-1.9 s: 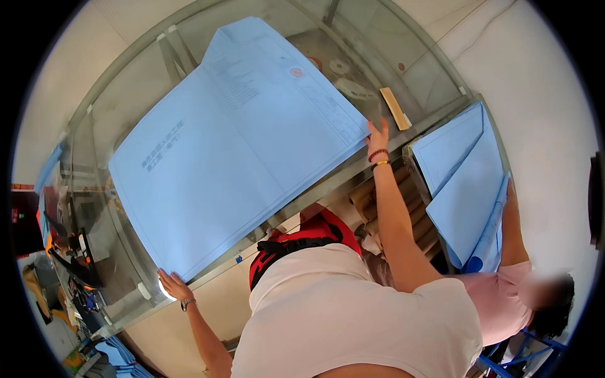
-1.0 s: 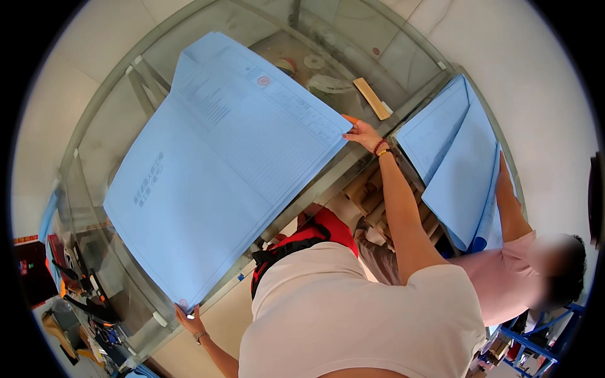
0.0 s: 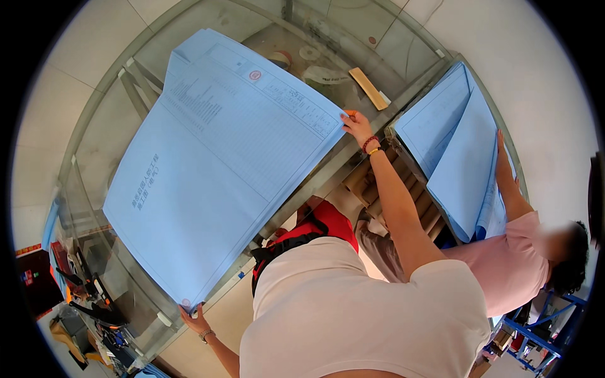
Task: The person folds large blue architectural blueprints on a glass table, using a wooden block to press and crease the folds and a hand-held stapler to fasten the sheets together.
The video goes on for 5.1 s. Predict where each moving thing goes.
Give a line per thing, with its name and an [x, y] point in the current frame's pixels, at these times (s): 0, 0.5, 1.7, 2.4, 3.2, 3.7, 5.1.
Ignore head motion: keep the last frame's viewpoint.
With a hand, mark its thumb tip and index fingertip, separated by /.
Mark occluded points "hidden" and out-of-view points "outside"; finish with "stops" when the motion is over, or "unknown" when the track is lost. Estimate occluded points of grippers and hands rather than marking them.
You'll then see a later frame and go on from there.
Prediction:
stack of large blue blueprint sheets: [214, 165] [213, 167] [216, 167] [210, 175] [200, 187] stops
left hand: [198, 306]/[178, 305] [198, 305]/[179, 305] [199, 307]/[179, 306] [202, 308]/[184, 307] [200, 308]/[192, 309] stops
right hand: [343, 115]/[341, 115] [344, 116]/[343, 113] [350, 119]/[348, 117] [339, 121]/[348, 110] [357, 105]/[355, 101] stops

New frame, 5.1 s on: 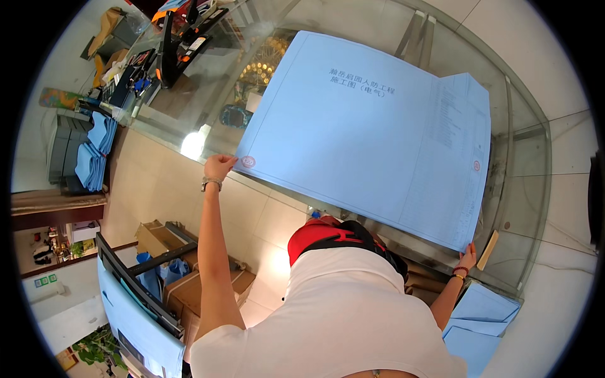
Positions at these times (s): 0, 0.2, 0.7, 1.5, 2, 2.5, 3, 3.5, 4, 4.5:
stack of large blue blueprint sheets: [374, 138] [375, 138] [374, 139] [372, 139] [383, 145] [395, 137] [393, 138] [414, 144] [416, 151] [404, 146]
black and orange heavy-duty stapler: [180, 55] [180, 55] [180, 55] [180, 55] [180, 55] [180, 55] [180, 55] [180, 55] [180, 55] [195, 76]
left hand: [236, 158]/[233, 162] [237, 160]/[232, 162] [237, 160]/[231, 156] [238, 137]/[237, 136] [242, 122]/[241, 122] [268, 141]/[267, 137] [304, 157]/[305, 155] [325, 163]/[325, 165] [180, 59]/[161, 51] [184, 84]/[177, 69]
right hand: [470, 245]/[471, 242] [470, 246]/[472, 242] [470, 245]/[471, 242] [464, 244]/[466, 241] [448, 245]/[445, 241] [478, 223]/[474, 222] [424, 208]/[420, 204] [327, 202]/[332, 200] [328, 204]/[334, 204] [323, 200]/[327, 199]

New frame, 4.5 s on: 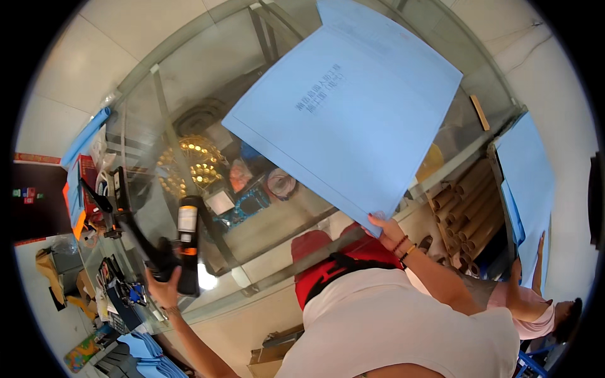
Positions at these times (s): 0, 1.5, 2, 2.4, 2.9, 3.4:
black and orange heavy-duty stapler: [177, 255] [338, 192] [324, 205] [349, 190] [307, 203] [228, 154]
left hand: [178, 269]/[155, 265] [346, 192]/[329, 156] [374, 187]/[399, 156] [352, 207]/[336, 154] [309, 218]/[290, 203] [233, 152]/[217, 140]
right hand: [370, 218]/[368, 213] [323, 153]/[322, 130] [322, 166]/[318, 138] [350, 131]/[345, 116] [335, 218]/[325, 197] [337, 221]/[327, 201]

